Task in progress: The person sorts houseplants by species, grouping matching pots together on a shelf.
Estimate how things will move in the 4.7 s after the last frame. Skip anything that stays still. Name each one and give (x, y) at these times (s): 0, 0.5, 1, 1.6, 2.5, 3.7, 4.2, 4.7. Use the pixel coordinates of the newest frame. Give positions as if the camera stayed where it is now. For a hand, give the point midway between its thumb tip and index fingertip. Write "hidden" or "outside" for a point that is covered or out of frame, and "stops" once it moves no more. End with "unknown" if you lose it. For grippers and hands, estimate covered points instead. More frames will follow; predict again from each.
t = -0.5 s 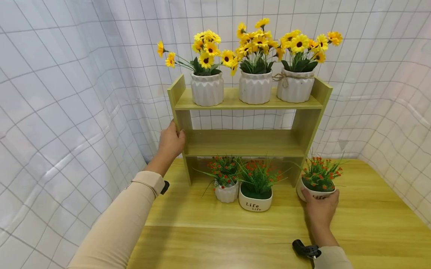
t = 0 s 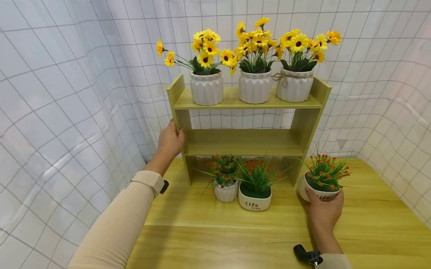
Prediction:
orange-flowered plant in oval white "Life" pot: (321, 183) (325, 178) (311, 164) (293, 147) (283, 134) stops
right hand: (315, 184) (316, 179) (306, 169) (290, 152) (279, 136) (278, 132) (286, 142) (289, 175)

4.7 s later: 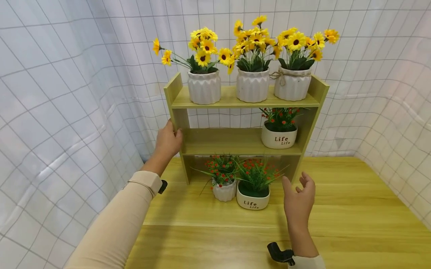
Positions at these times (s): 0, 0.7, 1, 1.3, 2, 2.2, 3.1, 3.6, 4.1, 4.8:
grassy orange-flowered plant in oval white "Life" pot: (253, 188) (253, 188) (253, 186) (254, 184) (258, 184) (261, 186) (262, 160) (251, 138) (245, 136) (243, 132)
right hand: (287, 174) (255, 195) (251, 195) (251, 190) (254, 187) (257, 188) (260, 167) (249, 142) (241, 140) (241, 132)

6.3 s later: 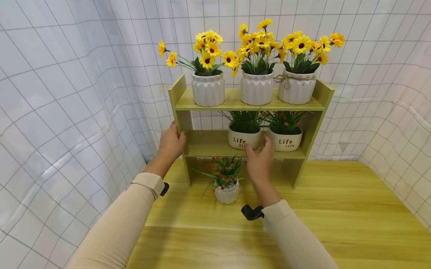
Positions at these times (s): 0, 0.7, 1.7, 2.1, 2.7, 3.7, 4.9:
orange-flowered plant in small ribbed white pot: (226, 183) (226, 183) (226, 182) (226, 182) (228, 183) (227, 160) (208, 134)
right hand: (247, 139) (254, 176) (224, 186) (222, 185) (224, 187) (224, 169) (206, 136)

